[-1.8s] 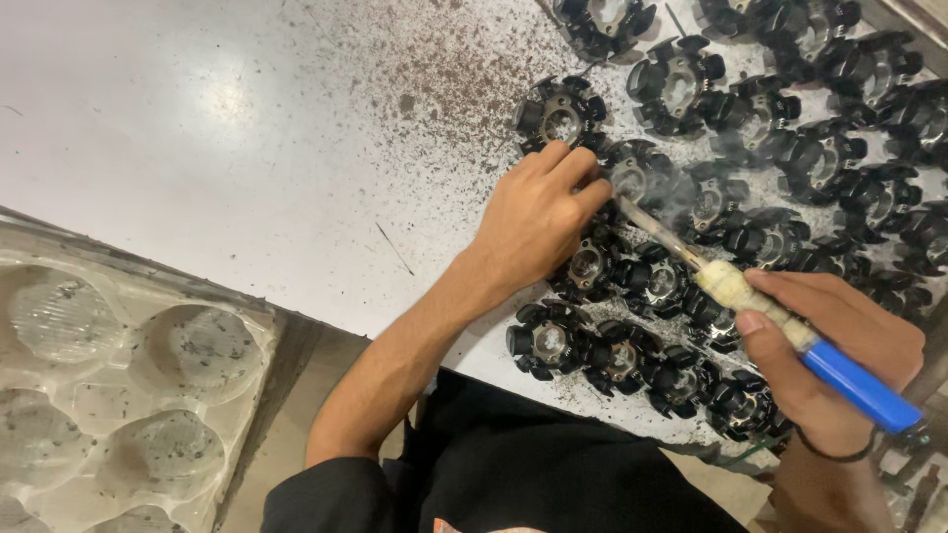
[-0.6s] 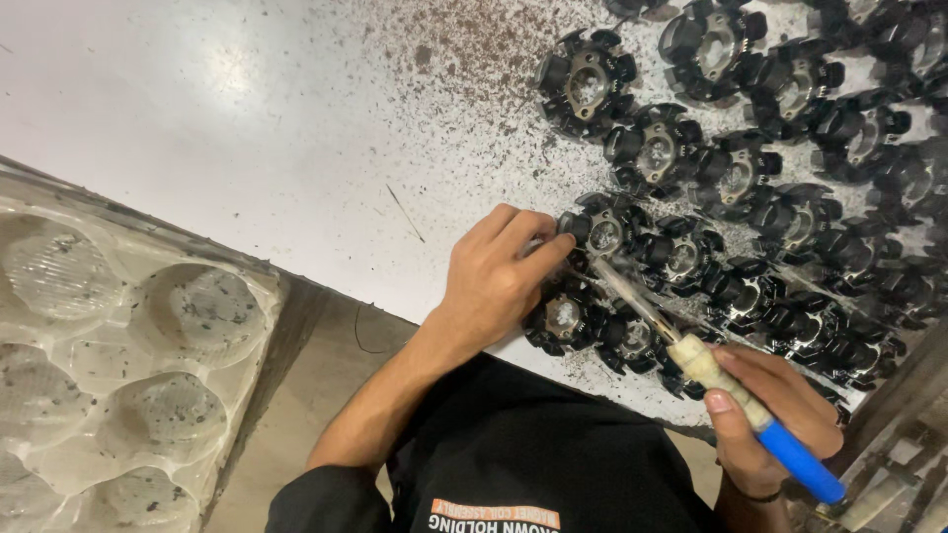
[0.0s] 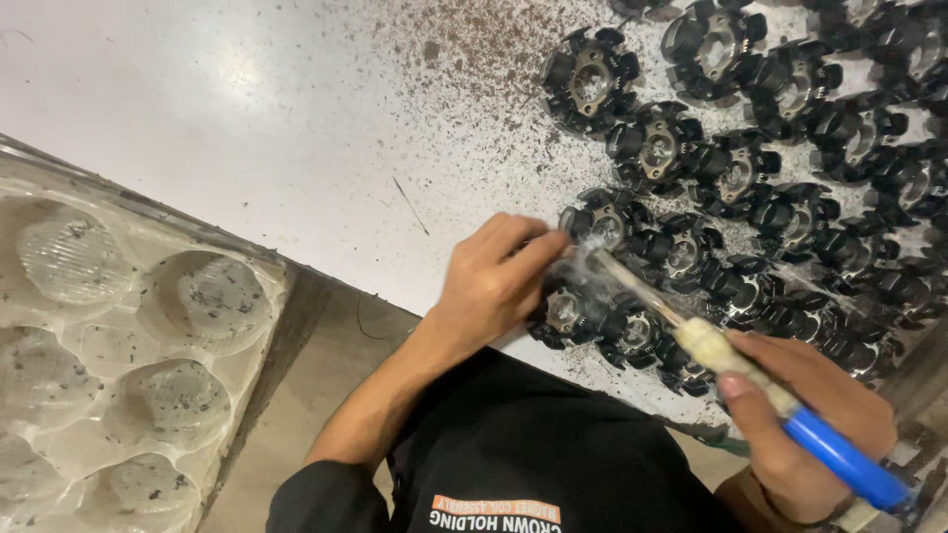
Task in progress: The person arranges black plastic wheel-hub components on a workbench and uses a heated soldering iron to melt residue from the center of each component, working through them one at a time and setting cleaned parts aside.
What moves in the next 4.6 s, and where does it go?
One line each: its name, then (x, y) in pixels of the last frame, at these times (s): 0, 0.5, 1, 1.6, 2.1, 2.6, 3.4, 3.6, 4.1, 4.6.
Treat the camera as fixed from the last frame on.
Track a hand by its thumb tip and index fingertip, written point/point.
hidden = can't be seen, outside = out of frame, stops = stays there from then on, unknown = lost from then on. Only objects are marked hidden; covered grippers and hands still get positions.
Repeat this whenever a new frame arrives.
soldering iron with blue and cream handle: (733, 367) (670, 450) (660, 449) (668, 443) (729, 259) (731, 191) (779, 161) (822, 109) (794, 43) (812, 2)
thin solder wire: (364, 329) (398, 347) (401, 320) (394, 307) (383, 215) (399, 218) (379, 219) (327, 159) (410, 170) (412, 167)
left hand: (543, 264)/(560, 243) (501, 341)/(532, 314) (507, 347)/(533, 321) (511, 345)/(536, 317) (547, 97)/(565, 92) (542, 99)/(557, 81) (516, 68)/(529, 61) outside outside outside
right hand: (729, 379)/(747, 343) (675, 465)/(685, 428) (655, 470)/(668, 431) (677, 469)/(688, 432) (739, 282)/(752, 254) (737, 196)/(758, 174) (818, 172)/(806, 143) (853, 127)/(859, 93) (805, 55)/(817, 22) (826, 10)/outside

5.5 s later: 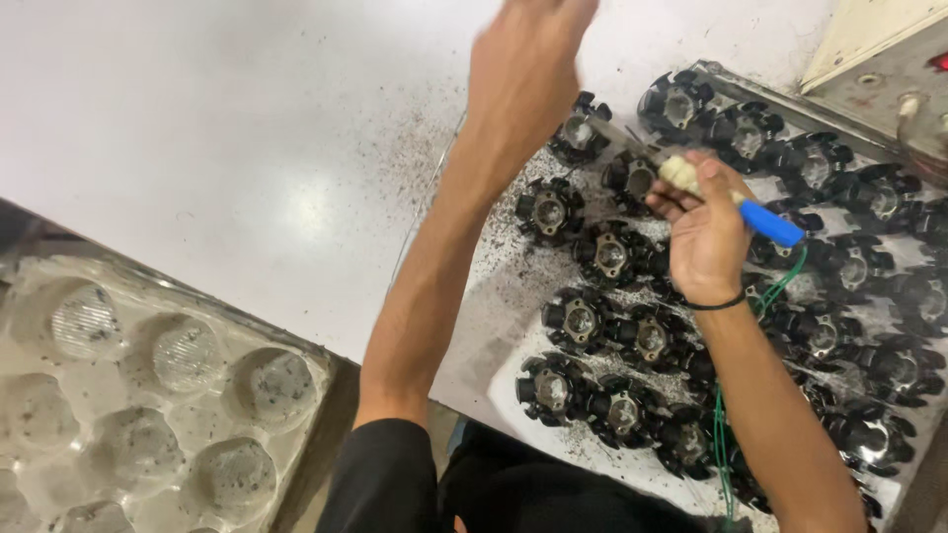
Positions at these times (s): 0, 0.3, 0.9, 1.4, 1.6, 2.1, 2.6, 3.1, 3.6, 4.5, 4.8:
soldering iron with blue and cream handle: (693, 181) (668, 193) (669, 199) (669, 199) (667, 200) (671, 200) (671, 195) (678, 266) (651, 276) (642, 284) (642, 287)
thin solder wire: (437, 173) (407, 263) (390, 307) (375, 350) (372, 354) (373, 353) (380, 335) (387, 317) (390, 327) (391, 312) (392, 322)
left hand: (561, 29)/(587, 1) (536, 129)/(547, 130) (542, 136)/(555, 134) (544, 132)/(556, 134) (544, 134)/(553, 137) (541, 135)/(552, 138) (543, 133)/(549, 138) (514, 209)/(525, 203) (516, 219)/(525, 213) (519, 221)/(525, 222) (510, 226)/(530, 218)
right hand: (708, 169)/(687, 156) (663, 193)/(666, 173) (659, 204)/(665, 178) (662, 199)/(664, 177) (660, 201)/(663, 178) (668, 203)/(672, 179) (665, 204)/(669, 179) (671, 263)/(677, 241) (644, 276)/(644, 256) (633, 286)/(640, 267) (631, 289)/(639, 266)

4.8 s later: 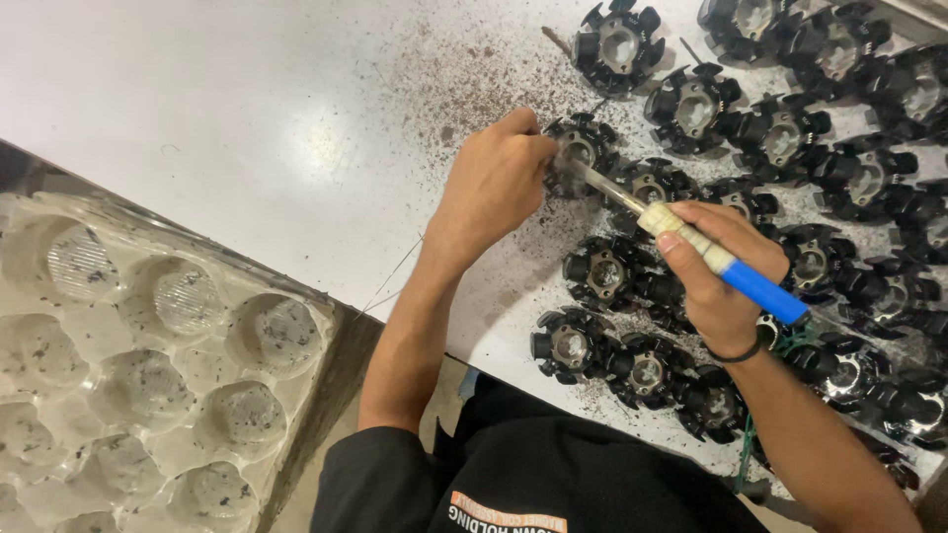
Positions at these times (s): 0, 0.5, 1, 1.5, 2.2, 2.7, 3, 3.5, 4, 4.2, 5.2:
soldering iron with blue and cream handle: (680, 234) (685, 231) (683, 228) (711, 414) (682, 441) (679, 446) (690, 447) (686, 450) (770, 412) (727, 374) (713, 387)
thin solder wire: (397, 266) (403, 270) (400, 270) (417, 341) (436, 368) (433, 379) (439, 372) (434, 371) (533, 357) (457, 333) (455, 335)
left hand: (530, 160)/(554, 150) (534, 164)/(548, 157) (536, 154)/(554, 145) (525, 339)/(542, 330) (537, 379)/(550, 350) (531, 376)/(550, 352) (532, 375)/(549, 349) (531, 377)/(548, 354) (519, 358)/(531, 350) (579, 274)/(599, 257) (568, 297)/(587, 275)
right hand: (667, 236)/(679, 209) (675, 233)/(687, 208) (670, 234)/(679, 206) (711, 418)/(722, 390) (673, 445)/(678, 415) (667, 453)/(678, 424) (675, 452)/(687, 441) (675, 450)/(684, 422) (761, 413)/(784, 393) (729, 387)/(755, 369) (713, 389)/(737, 372)

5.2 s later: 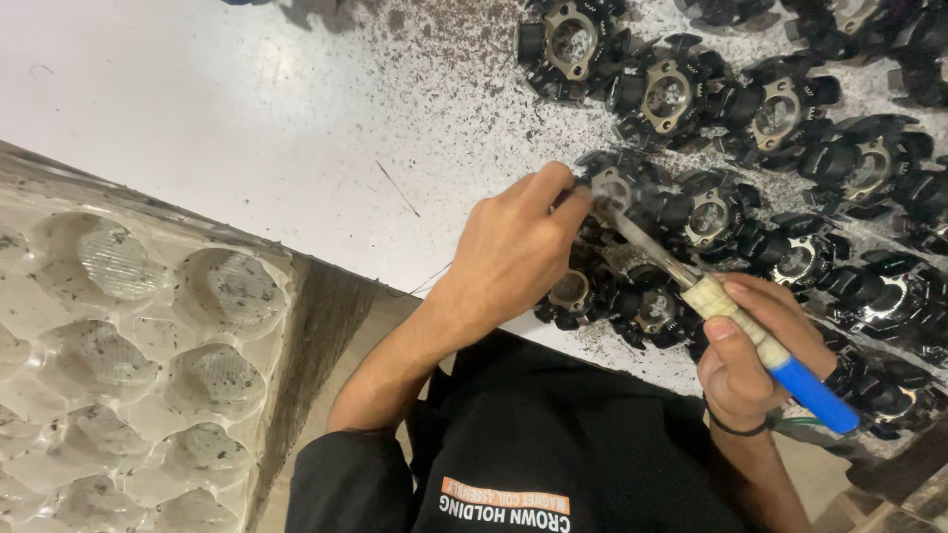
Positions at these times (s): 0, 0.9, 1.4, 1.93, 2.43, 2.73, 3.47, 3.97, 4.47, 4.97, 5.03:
soldering iron with blue and cream handle: (729, 317) (859, 295) (773, 231) (762, 230) (775, 227) (778, 224) (867, 82) (845, 101) (842, 103) (849, 97) (861, 95)
thin solder wire: (432, 277) hidden hidden hidden hidden hidden (498, 237) (459, 245) (461, 237) stops
left hand: (563, 224)/(585, 196) (541, 220)/(581, 193) (591, 121)/(630, 89) (603, 116)/(619, 106) (610, 118)/(617, 107) (603, 116)/(617, 103) outside outside outside outside outside
right hand: (729, 320)/(759, 299) (852, 294)/(881, 273) (765, 238)/(813, 222) (756, 237)/(809, 214) (767, 238)/(813, 207) (764, 235)/(812, 208) (865, 82)/(882, 58) (832, 104)/(850, 78) (824, 107)/(840, 84) (835, 106)/(865, 74) (834, 107)/(865, 75)

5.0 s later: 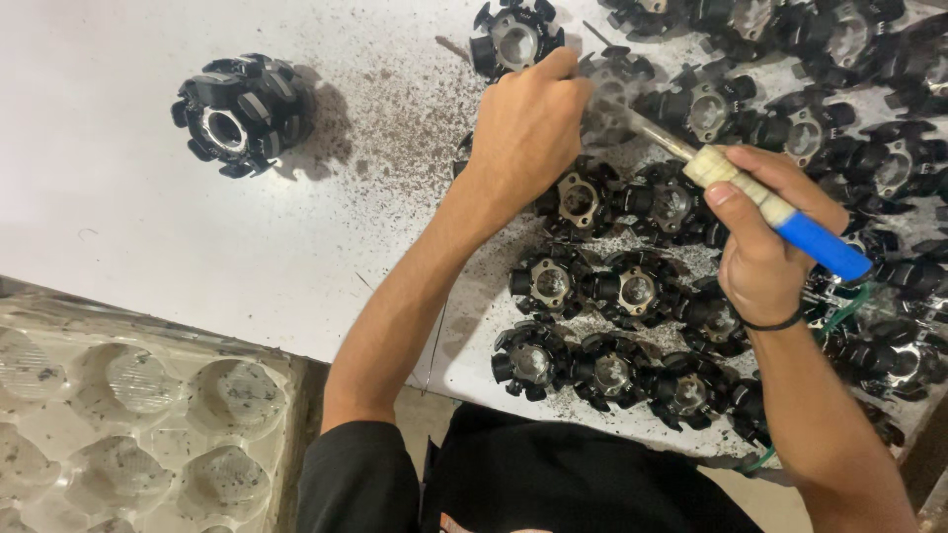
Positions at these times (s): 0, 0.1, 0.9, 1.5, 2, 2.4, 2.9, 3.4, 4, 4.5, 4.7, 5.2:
soldering iron with blue and cream handle: (730, 181) (739, 178) (768, 46) (762, 67) (764, 70) (771, 67) (776, 59) (854, 96) (840, 94) (845, 93) (843, 96) (852, 89)
thin solder wire: (440, 326) (440, 325) (441, 305) (442, 294) (447, 312) (454, 312) (451, 296) (449, 304) (448, 314) (455, 309) stops
right hand: (722, 188)/(737, 163) (721, 188)/(738, 163) (763, 46)/(772, 19) (751, 68)/(762, 39) (755, 71)/(765, 41) (764, 72)/(784, 41) (780, 58)/(797, 25) (852, 96)/(867, 68) (831, 91)/(843, 62) (839, 90)/(851, 61) (837, 92)/(851, 62) (846, 93)/(870, 57)

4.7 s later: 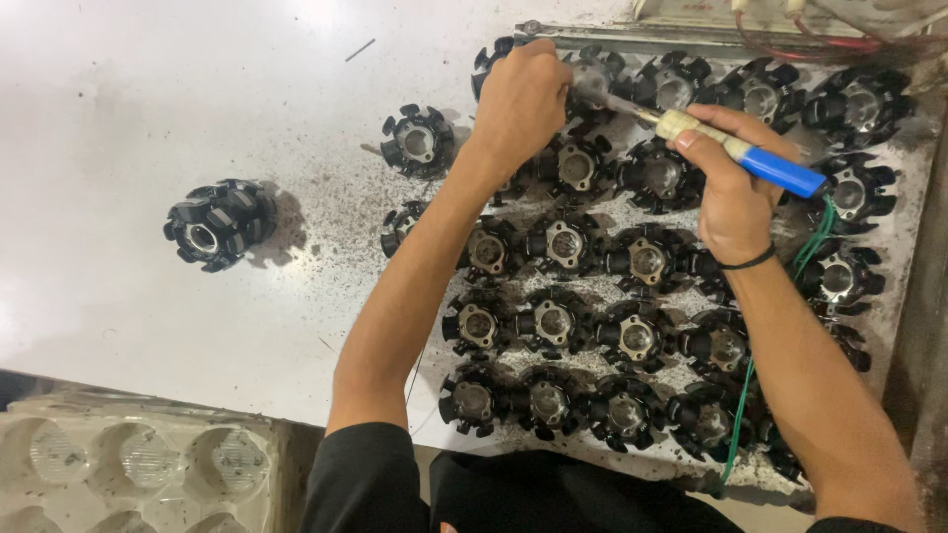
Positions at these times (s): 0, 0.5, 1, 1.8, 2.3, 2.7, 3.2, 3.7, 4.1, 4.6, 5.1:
soldering iron with blue and cream handle: (698, 136) (698, 131) (697, 222) (684, 221) (692, 215) (690, 216) (696, 305) (682, 298) (682, 297) (677, 308) (683, 305)
thin solder wire: (418, 366) (422, 360) (417, 388) hidden hidden hidden hidden hidden hidden hidden hidden
left hand: (561, 83)/(567, 84) (562, 79)/(567, 70) (537, 158)/(552, 150) (543, 158)/(557, 155) (546, 163)/(553, 160) (545, 161)/(555, 155) (533, 238)/(538, 231) (540, 238)/(546, 230) (538, 245)/(544, 239) stops
right hand: (690, 134)/(695, 110) (695, 135)/(703, 106) (684, 225)/(689, 203) (673, 223)/(676, 196) (681, 220)/(687, 196) (678, 223)/(685, 194) (694, 298)/(701, 276) (672, 301)/(677, 276) (675, 300)/(677, 274) (672, 310)/(681, 284) (677, 312)/(685, 285)

